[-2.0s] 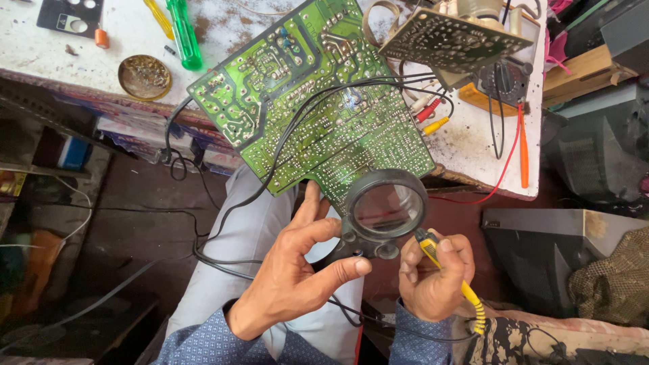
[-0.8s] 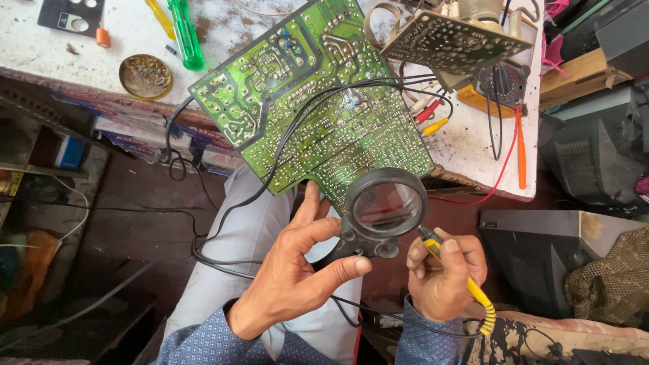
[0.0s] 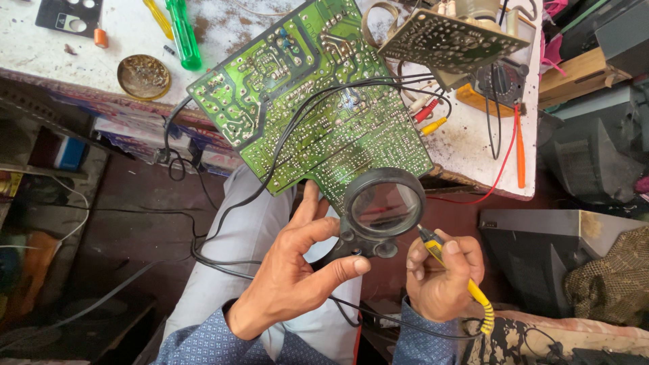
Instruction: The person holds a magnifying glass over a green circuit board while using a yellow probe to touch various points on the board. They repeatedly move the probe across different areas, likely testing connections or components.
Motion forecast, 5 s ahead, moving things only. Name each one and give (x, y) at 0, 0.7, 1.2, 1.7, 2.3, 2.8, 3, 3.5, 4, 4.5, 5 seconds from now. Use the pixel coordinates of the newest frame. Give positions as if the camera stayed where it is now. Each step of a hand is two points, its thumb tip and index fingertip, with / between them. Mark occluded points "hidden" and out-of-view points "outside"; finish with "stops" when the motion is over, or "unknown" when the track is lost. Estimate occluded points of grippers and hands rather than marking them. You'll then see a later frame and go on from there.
yellow soldering iron probe: (435, 249) (431, 247) (432, 249) (430, 249) (430, 249) (431, 250) (436, 250) (433, 248) (492, 249) (513, 213) (514, 213)
right hand: (454, 245)/(442, 243) (450, 242)/(440, 240) (451, 244)/(442, 245) (450, 243)/(442, 244) (450, 243)/(439, 241) (451, 244)/(441, 244) (455, 244)/(446, 246) (451, 242)/(442, 242) (517, 248)/(501, 246) (529, 210)/(516, 216) (530, 209)/(519, 212)

